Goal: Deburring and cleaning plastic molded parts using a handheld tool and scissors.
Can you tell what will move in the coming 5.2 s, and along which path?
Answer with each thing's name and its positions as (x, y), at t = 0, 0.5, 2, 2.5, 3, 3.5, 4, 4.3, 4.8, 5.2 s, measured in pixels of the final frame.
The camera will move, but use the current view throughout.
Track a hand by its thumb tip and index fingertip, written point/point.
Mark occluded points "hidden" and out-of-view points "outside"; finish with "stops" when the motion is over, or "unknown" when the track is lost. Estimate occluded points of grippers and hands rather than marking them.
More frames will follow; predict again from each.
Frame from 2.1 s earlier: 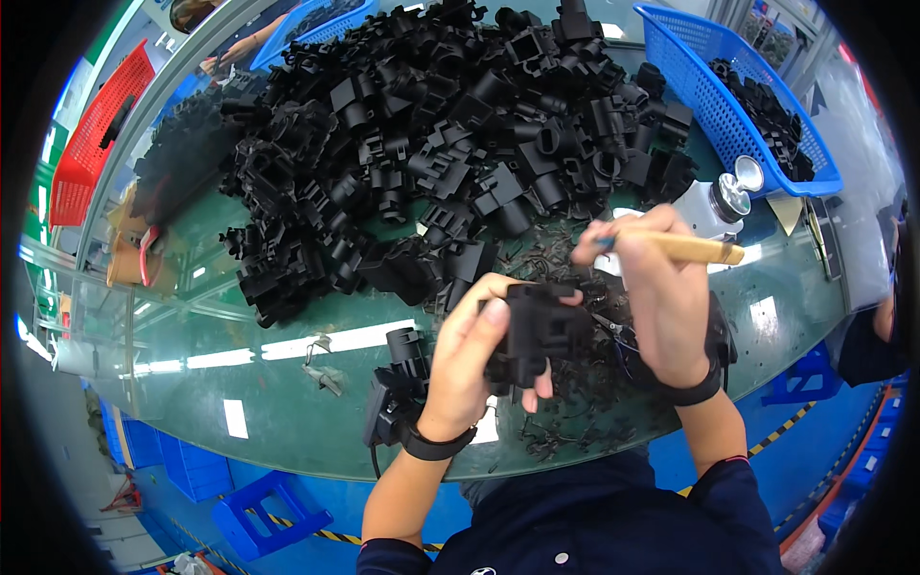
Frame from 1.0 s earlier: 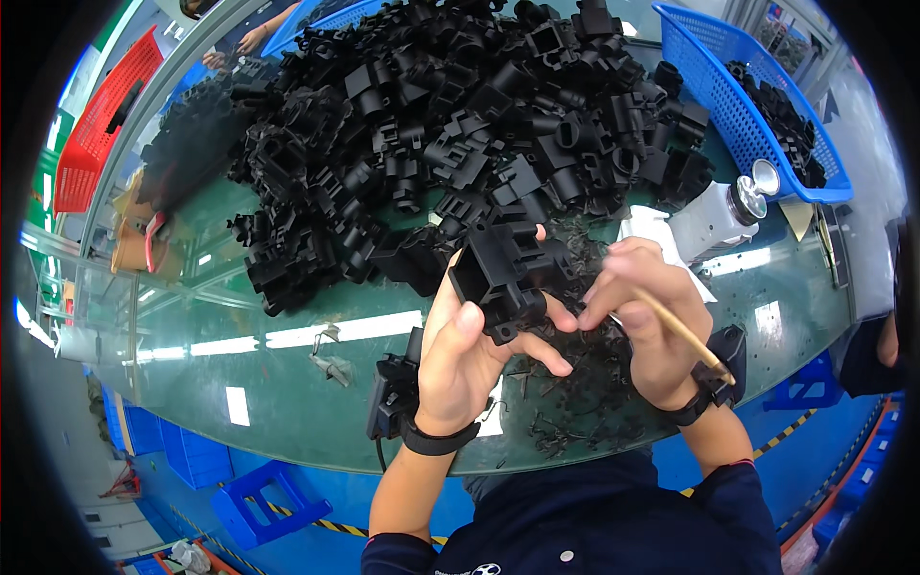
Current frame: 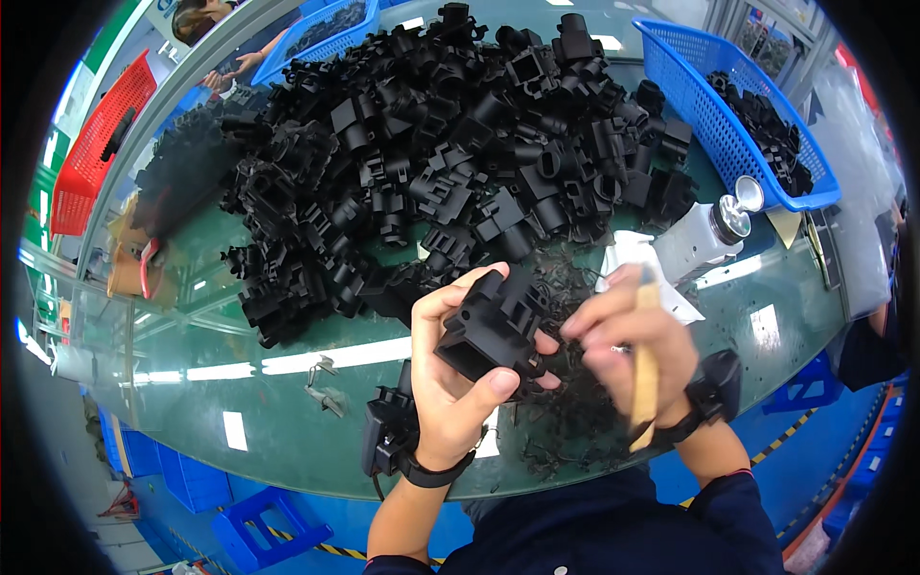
black molded plastic housing: (493, 331) (496, 333) (496, 347) (497, 346) (503, 347) (501, 346) (507, 351) (531, 355) (537, 354) (542, 335)
wooden-handled deburring knife: (645, 362) (669, 396) (671, 426) (677, 429) (672, 432) (671, 431) (675, 416) (627, 405) (694, 353) (661, 378)
dark blue-handled scissors: hidden (643, 371) (611, 404) (615, 406) (613, 403) (611, 400) (603, 379) stops
left hand: (522, 377)/(472, 280) (532, 381)/(474, 276) (534, 406)/(473, 291) (535, 405)/(473, 295) (549, 408)/(480, 303) (551, 410)/(475, 304) (541, 405)/(488, 296) (557, 409)/(522, 312) (558, 406)/(537, 310) (556, 412)/(524, 287)
right hand: (576, 350)/(597, 335) (659, 392)/(667, 368) (620, 432)/(626, 392) (629, 431)/(633, 391) (626, 430)/(631, 390) (618, 440)/(624, 398) (635, 404)/(637, 376) (595, 390)/(570, 367) (634, 335)/(633, 331) (597, 371)/(609, 328)

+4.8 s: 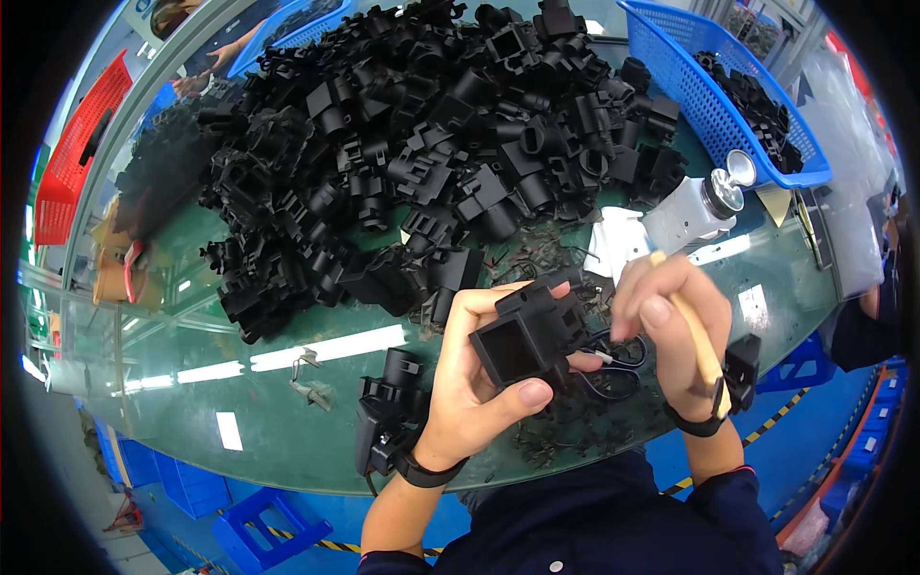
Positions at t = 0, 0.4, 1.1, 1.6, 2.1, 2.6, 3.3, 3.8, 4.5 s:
black molded plastic housing: (528, 335) (532, 315) (538, 326) (486, 301) (520, 468) (539, 471) (552, 480) stops
wooden-handled deburring knife: (694, 331) (660, 358) (655, 368) (717, 343) (694, 322) (698, 365) stops
metal tweezers with black end: hidden hidden hidden (658, 344) (674, 378) (696, 432) (698, 414) (699, 377) (626, 536)
left hand: (552, 389)/(526, 290) (550, 396)/(511, 265) (555, 400)/(504, 285) (407, 323)/(503, 279) (552, 524)/(492, 407) (572, 523)/(516, 415) (575, 528)/(519, 405) (578, 524)/(519, 400) (581, 528)/(531, 410)
right hand: (629, 313)/(629, 308) (592, 352)/(603, 306) (595, 362)/(590, 343) (711, 334)/(714, 331) (671, 363)/(680, 356) (673, 461)/(687, 425) (694, 424)/(704, 396) (691, 394)/(687, 364) (611, 522)/(601, 520)

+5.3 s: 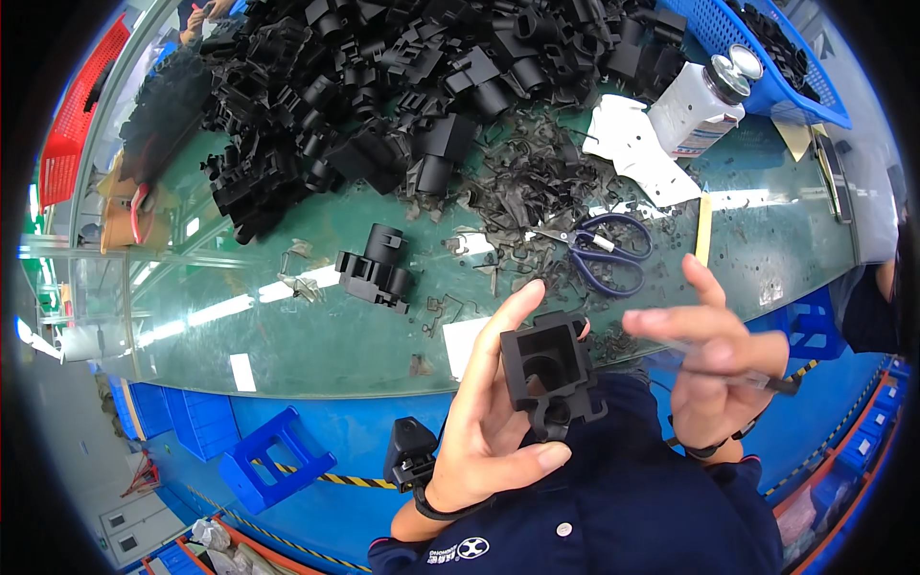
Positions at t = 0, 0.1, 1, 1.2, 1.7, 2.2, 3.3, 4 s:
black molded plastic housing: (551, 371) (547, 374) (548, 372) (525, 366) (476, 391) (453, 375) (451, 389) (457, 397)
metal tweezers with black end: (719, 369) (731, 324) (670, 426) (688, 397) (646, 420) (567, 439) (545, 434) (575, 420)
left hand: (567, 457)/(525, 290) (563, 459)/(522, 288) (569, 459)/(529, 285) (565, 446)/(505, 293) (566, 440)/(431, 357) (555, 388)/(386, 346) (556, 396)/(364, 361) (537, 403)/(386, 363)
right hand: (703, 391)/(713, 347) (741, 345)/(730, 308) (639, 446)/(641, 429) (660, 422)/(669, 392) (596, 442)/(623, 419) (582, 451)/(569, 441) (582, 448)/(572, 455) (608, 441)/(606, 437)

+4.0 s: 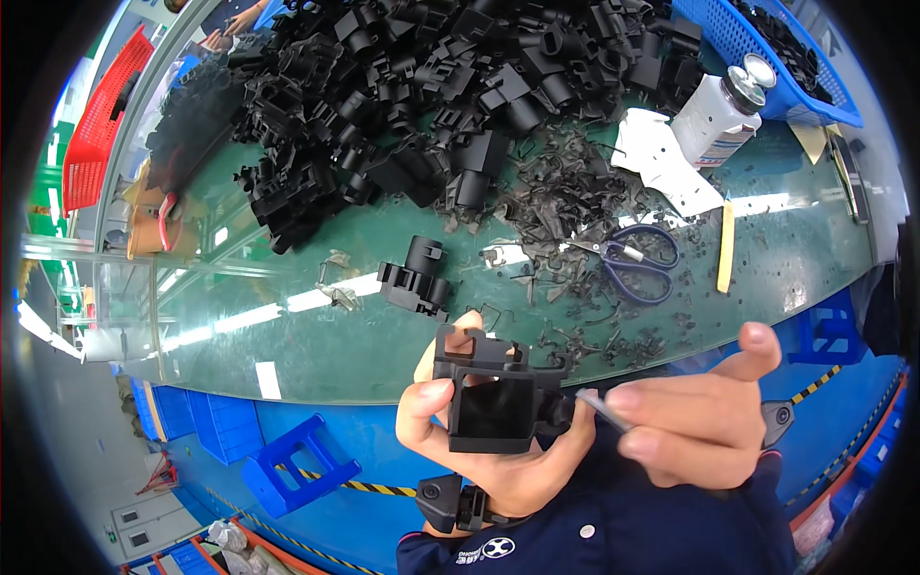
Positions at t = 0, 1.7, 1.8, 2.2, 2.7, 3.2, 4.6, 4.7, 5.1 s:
black molded plastic housing: (502, 397) (513, 381) (512, 381) (515, 372) (524, 378) (530, 383) (545, 379) stops
metal tweezers with black end: (611, 415) (578, 432) (577, 432) (600, 433) (580, 425) (597, 437) (650, 420) (618, 431) (596, 431)
left hand: (575, 402)/(436, 365) (598, 435)/(446, 338) (599, 433)/(447, 337) (599, 426)/(457, 330) (609, 433)/(469, 338) (609, 441)/(479, 337) (617, 444)/(502, 331) stops
right hand: (641, 435)/(640, 429) (613, 447)/(601, 449) (613, 446)/(599, 448) (643, 432)/(624, 446) (624, 447)/(605, 455) (638, 445)/(626, 448) (672, 418)/(664, 428) (659, 430)/(646, 441) (636, 454)/(620, 452)

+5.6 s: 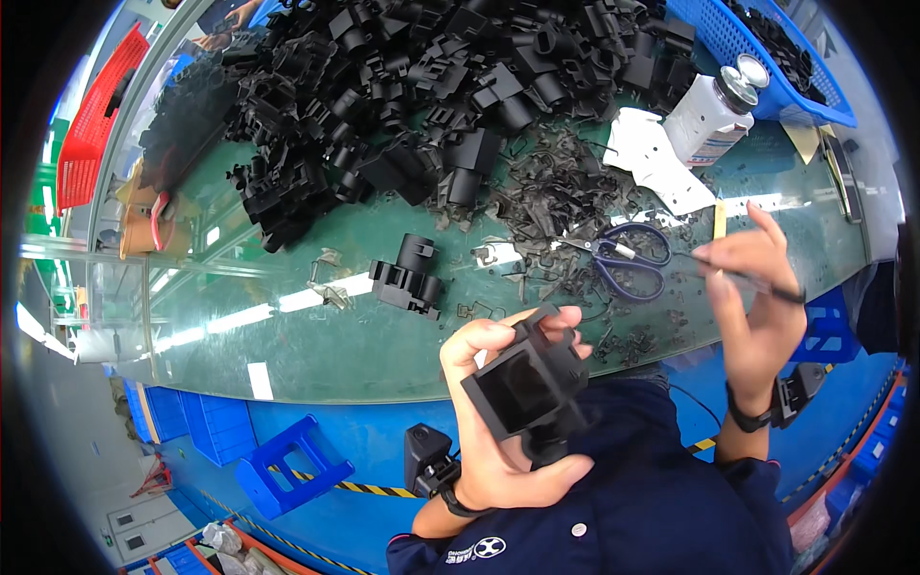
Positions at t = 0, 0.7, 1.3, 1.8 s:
black molded plastic housing: (528, 387) (534, 382) (581, 374) (573, 387)
metal tweezers with black end: (747, 277) (709, 239) stops
left hand: (581, 466)/(496, 309) (460, 423)/(520, 303) (560, 417)/(542, 310) (525, 387)/(564, 324)
right hand: (716, 277)/(724, 266) (586, 401)/(585, 343) (601, 397)/(619, 323) (620, 382)/(620, 353)

